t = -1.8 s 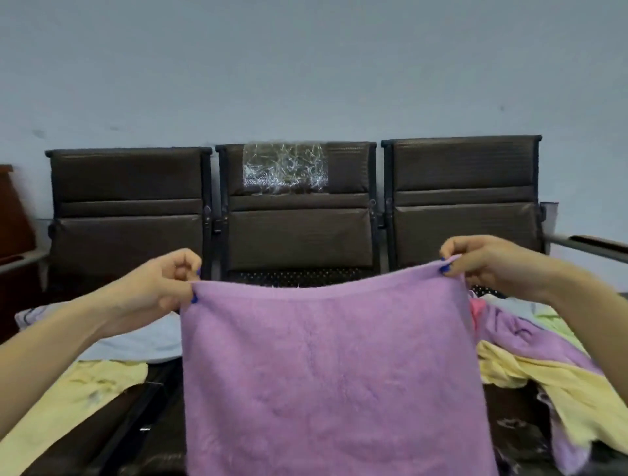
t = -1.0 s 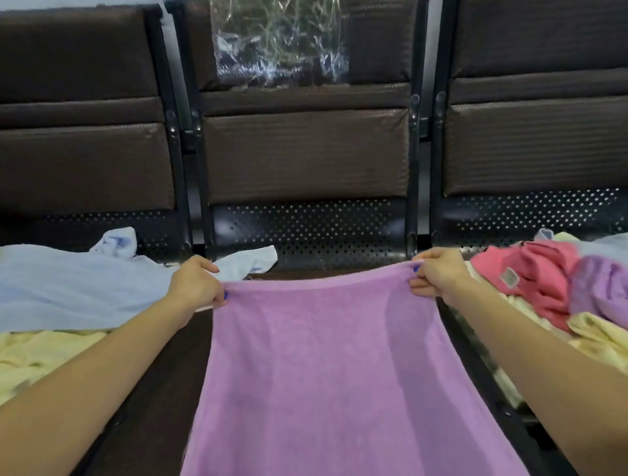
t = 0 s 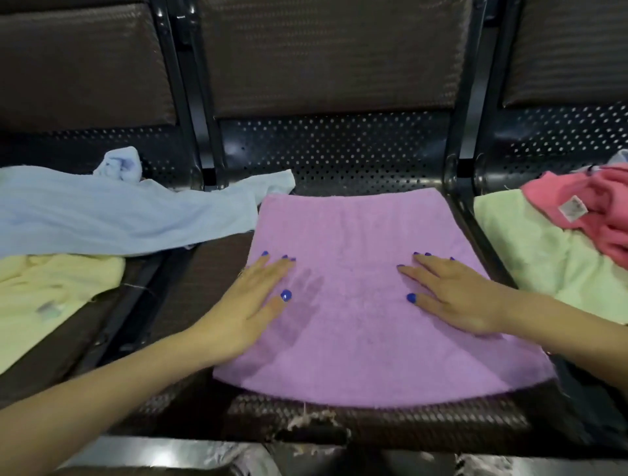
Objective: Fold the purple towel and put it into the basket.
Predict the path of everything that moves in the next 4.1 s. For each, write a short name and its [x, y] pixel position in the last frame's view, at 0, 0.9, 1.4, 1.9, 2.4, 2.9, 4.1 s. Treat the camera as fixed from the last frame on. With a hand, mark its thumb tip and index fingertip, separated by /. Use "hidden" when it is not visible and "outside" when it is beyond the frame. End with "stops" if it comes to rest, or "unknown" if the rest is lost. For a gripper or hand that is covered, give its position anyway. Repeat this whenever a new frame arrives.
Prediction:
purple towel: [363, 294] [373, 303] [366, 288] [364, 293] [395, 404] [357, 323] [368, 323]
left hand: [292, 295]/[297, 255] [233, 371]/[277, 345] [254, 317]/[258, 316] [235, 303]/[244, 314] [197, 431]/[210, 406] [235, 293]/[233, 297] [246, 274]/[247, 286]
right hand: [403, 295]/[394, 263] [552, 368]/[496, 346] [497, 338]/[479, 338] [528, 311]/[498, 299] [608, 406]/[548, 394] [465, 277]/[472, 285] [485, 256]/[482, 267]

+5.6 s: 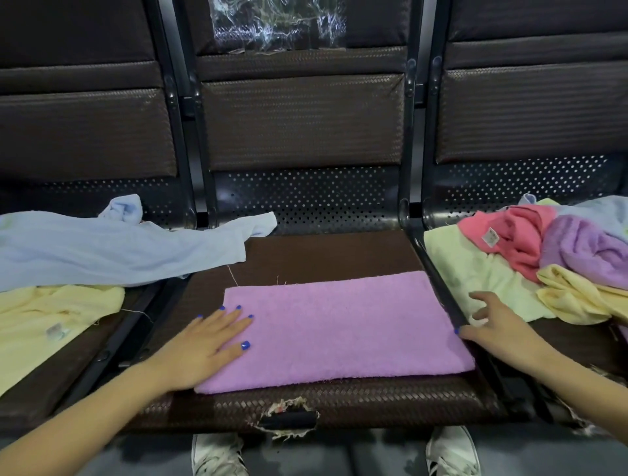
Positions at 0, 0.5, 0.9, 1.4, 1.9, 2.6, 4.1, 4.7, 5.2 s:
purple towel: [339, 332] [341, 330] [335, 329] [336, 333] [276, 347] [274, 325] [270, 319] [324, 331] [324, 329]
left hand: [241, 349]/[258, 313] [299, 333]/[308, 300] [342, 350]/[341, 312] [337, 305]/[351, 315] [215, 306]/[232, 307] [223, 307]/[227, 283] [246, 296]/[235, 282] [279, 375]/[288, 327] [297, 325]/[284, 307]
right hand: [449, 333]/[459, 296] [421, 337]/[440, 324] [421, 319]/[426, 320] [406, 277]/[406, 280] [241, 317]/[237, 311] [223, 347]/[216, 328] [301, 295]/[309, 294] [379, 346]/[371, 344] [351, 319]/[360, 339]

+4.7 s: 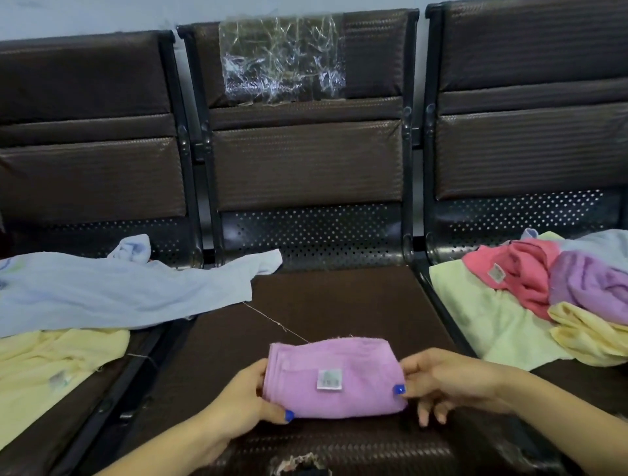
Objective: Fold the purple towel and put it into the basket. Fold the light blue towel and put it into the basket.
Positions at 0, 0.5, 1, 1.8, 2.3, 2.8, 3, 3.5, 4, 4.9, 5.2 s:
purple towel: [334, 378] [333, 374] [330, 373] [378, 356] outside hidden hidden outside outside outside outside
left hand: [288, 428]/[296, 373] [306, 373]/[291, 352] [298, 357]/[287, 352] [362, 321]/[336, 337] [597, 313]/[579, 280] outside outside outside outside outside [625, 399]/outside
right hand: [391, 395]/[382, 392] [361, 365]/[371, 386] [355, 345]/[367, 348] [370, 323]/[375, 296] outside/[605, 202] outside outside outside outside outside outside

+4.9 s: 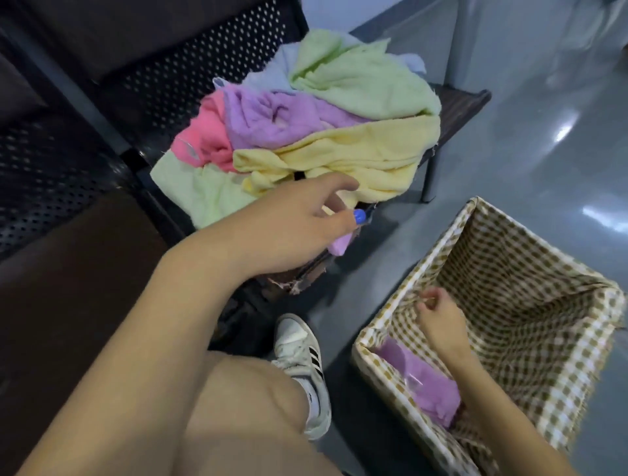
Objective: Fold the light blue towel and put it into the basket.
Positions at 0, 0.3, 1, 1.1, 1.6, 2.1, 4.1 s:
left hand: [358, 212]/[366, 184] [168, 253]/[191, 223] outside outside outside outside outside
right hand: [420, 301]/[418, 299] [334, 212]/[328, 204] outside outside outside outside [103, 270]/[111, 275]

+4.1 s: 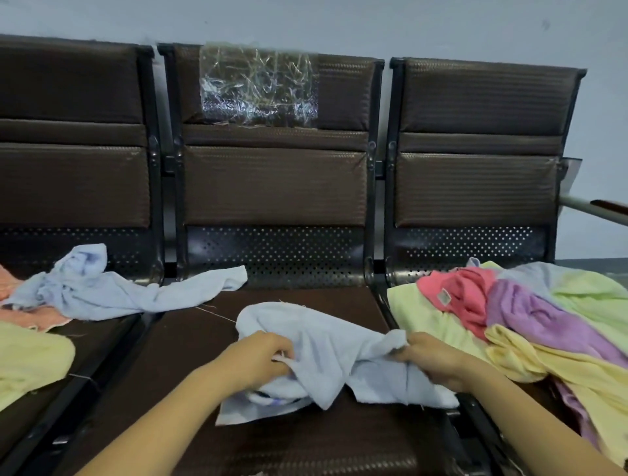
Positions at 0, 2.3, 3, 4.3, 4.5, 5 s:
light blue striped towel: [329, 358] [338, 318] [327, 333] [308, 345] stops
left hand: [289, 359]/[283, 373] [328, 291]/[331, 278] [265, 299]/[278, 301] [208, 304]/[216, 303] [224, 333]/[219, 342] [264, 311]/[247, 323]
right hand: [385, 354]/[382, 360] [327, 339]/[328, 324] [392, 315]/[402, 324] [390, 315]/[407, 323] [396, 298]/[396, 309] [352, 324]/[367, 332]

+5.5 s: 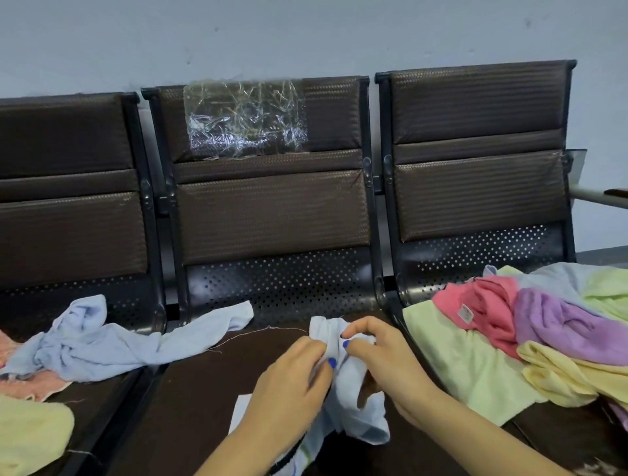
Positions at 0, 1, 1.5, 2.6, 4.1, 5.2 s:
light blue striped towel: [334, 398] [322, 409] [326, 411] [324, 414] [364, 361] [355, 371]
left hand: [331, 354]/[320, 373] [315, 354]/[330, 354] [329, 350]/[325, 344] [322, 380]/[328, 377] [222, 361]/[246, 358] [237, 354]/[237, 335]
right hand: [346, 342]/[339, 341] [326, 349]/[316, 351] [332, 350]/[329, 328] [314, 358]/[305, 357] [457, 265]/[457, 259] [464, 281]/[458, 285]

